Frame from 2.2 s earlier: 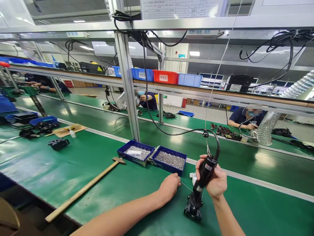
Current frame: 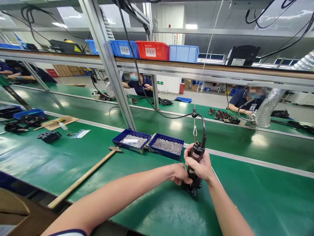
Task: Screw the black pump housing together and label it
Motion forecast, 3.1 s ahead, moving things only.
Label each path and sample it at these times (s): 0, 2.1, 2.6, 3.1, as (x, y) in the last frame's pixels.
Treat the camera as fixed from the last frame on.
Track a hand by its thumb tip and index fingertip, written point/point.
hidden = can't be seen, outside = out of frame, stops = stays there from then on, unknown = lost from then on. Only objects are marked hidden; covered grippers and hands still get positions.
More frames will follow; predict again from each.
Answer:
black electric screwdriver: (195, 161) hidden hidden (205, 155)

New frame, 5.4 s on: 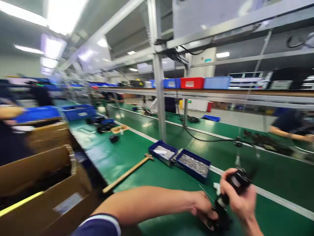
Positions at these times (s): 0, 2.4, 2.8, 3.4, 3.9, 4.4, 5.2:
black electric screwdriver: (233, 188) (231, 189) (240, 190) (236, 186) (232, 185) (240, 185) (231, 186)
black pump housing: (219, 220) (227, 225) (227, 225) (222, 224) (220, 221) (223, 224) (222, 225)
right hand: (223, 180)/(226, 175) (223, 184)/(223, 176) (229, 181)/(230, 177) (228, 178)/(232, 177) (224, 179)/(228, 177) (230, 178)/(236, 175) (223, 178)/(227, 176)

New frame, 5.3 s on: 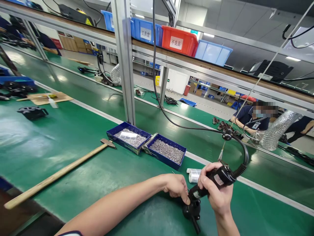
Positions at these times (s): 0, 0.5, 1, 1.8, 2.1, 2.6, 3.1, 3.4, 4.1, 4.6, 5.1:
black electric screwdriver: (212, 183) (211, 183) (211, 183) (206, 181) (207, 182) (209, 185) (206, 185) (206, 185) (213, 183) (205, 182) (209, 186)
black pump housing: (192, 208) (191, 208) (188, 200) (188, 200) (188, 200) (188, 200) (187, 199) (188, 201) (193, 209) stops
left hand: (192, 208)/(186, 199) (193, 210)/(185, 199) (180, 193)/(185, 183) (138, 139)/(139, 141) (165, 154)/(162, 155) (177, 193)/(176, 191) (177, 192)/(179, 190) (184, 195)/(176, 191) (191, 207)/(181, 200) stops
right hand: (204, 174)/(208, 172) (203, 175)/(207, 172) (201, 170)/(203, 171) (195, 174)/(199, 173) (195, 173)/(199, 172) (196, 175)/(200, 170) (193, 176)/(197, 171) (192, 178)/(197, 172) (203, 173)/(206, 171) (194, 173)/(198, 167) (213, 184)/(204, 168)

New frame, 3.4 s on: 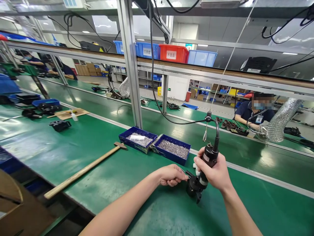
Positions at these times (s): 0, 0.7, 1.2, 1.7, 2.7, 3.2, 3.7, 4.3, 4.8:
black electric screwdriver: (208, 164) (213, 161) (206, 162) (209, 162) (208, 163) (208, 162) (208, 167) (200, 167) (201, 166)
black pump housing: (195, 187) (200, 195) (200, 195) (200, 194) (201, 196) (199, 195) (196, 192) stops
left hand: (190, 181)/(184, 180) (198, 192)/(189, 188) (198, 192)/(188, 188) (198, 192)/(188, 188) (197, 192)/(189, 188) (202, 203)/(197, 175) (201, 197)/(201, 174) (201, 196)/(201, 177) (201, 198)/(200, 180)
right hand: (194, 159)/(198, 156) (203, 153)/(206, 153) (195, 155)/(199, 151) (211, 159)/(204, 150) (199, 156)/(201, 149) (199, 154)/(202, 151) (200, 160)/(202, 157) (190, 161)/(193, 161) (191, 160)/(194, 158)

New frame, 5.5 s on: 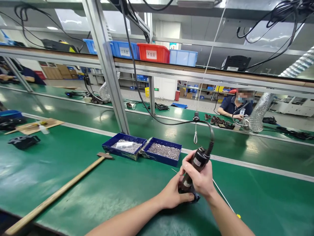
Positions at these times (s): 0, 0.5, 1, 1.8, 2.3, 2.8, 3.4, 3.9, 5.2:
black electric screwdriver: (196, 168) (205, 158) (198, 156) (208, 160) (201, 168) (201, 170) (209, 166) (193, 160) (194, 159)
black pump housing: (189, 193) (184, 185) (184, 185) (186, 187) (186, 188) (186, 188) (190, 193) stops
left hand: (193, 197)/(192, 177) (189, 188)/(186, 169) (189, 187)/(187, 169) (188, 188)/(188, 171) (186, 188)/(187, 171) (187, 189)/(186, 172) (191, 197)/(187, 178) (193, 197)/(189, 177) (193, 199)/(190, 177)
right hand: (186, 161)/(190, 159) (197, 151)/(200, 151) (188, 153)/(191, 152) (197, 153)/(199, 154) (190, 166)/(193, 162) (189, 176)/(192, 171) (198, 158)/(202, 156) (183, 154)/(187, 155) (184, 153)/(189, 154)

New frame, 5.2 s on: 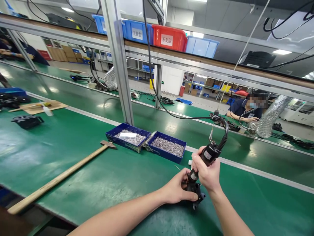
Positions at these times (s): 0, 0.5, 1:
black electric screwdriver: (204, 161) (204, 161) (226, 155)
left hand: (197, 201)/(195, 178) (198, 201)/(195, 180) (192, 211)/(191, 174)
right hand: (194, 154)/(198, 155) (194, 152)/(198, 155) (217, 146)/(220, 146)

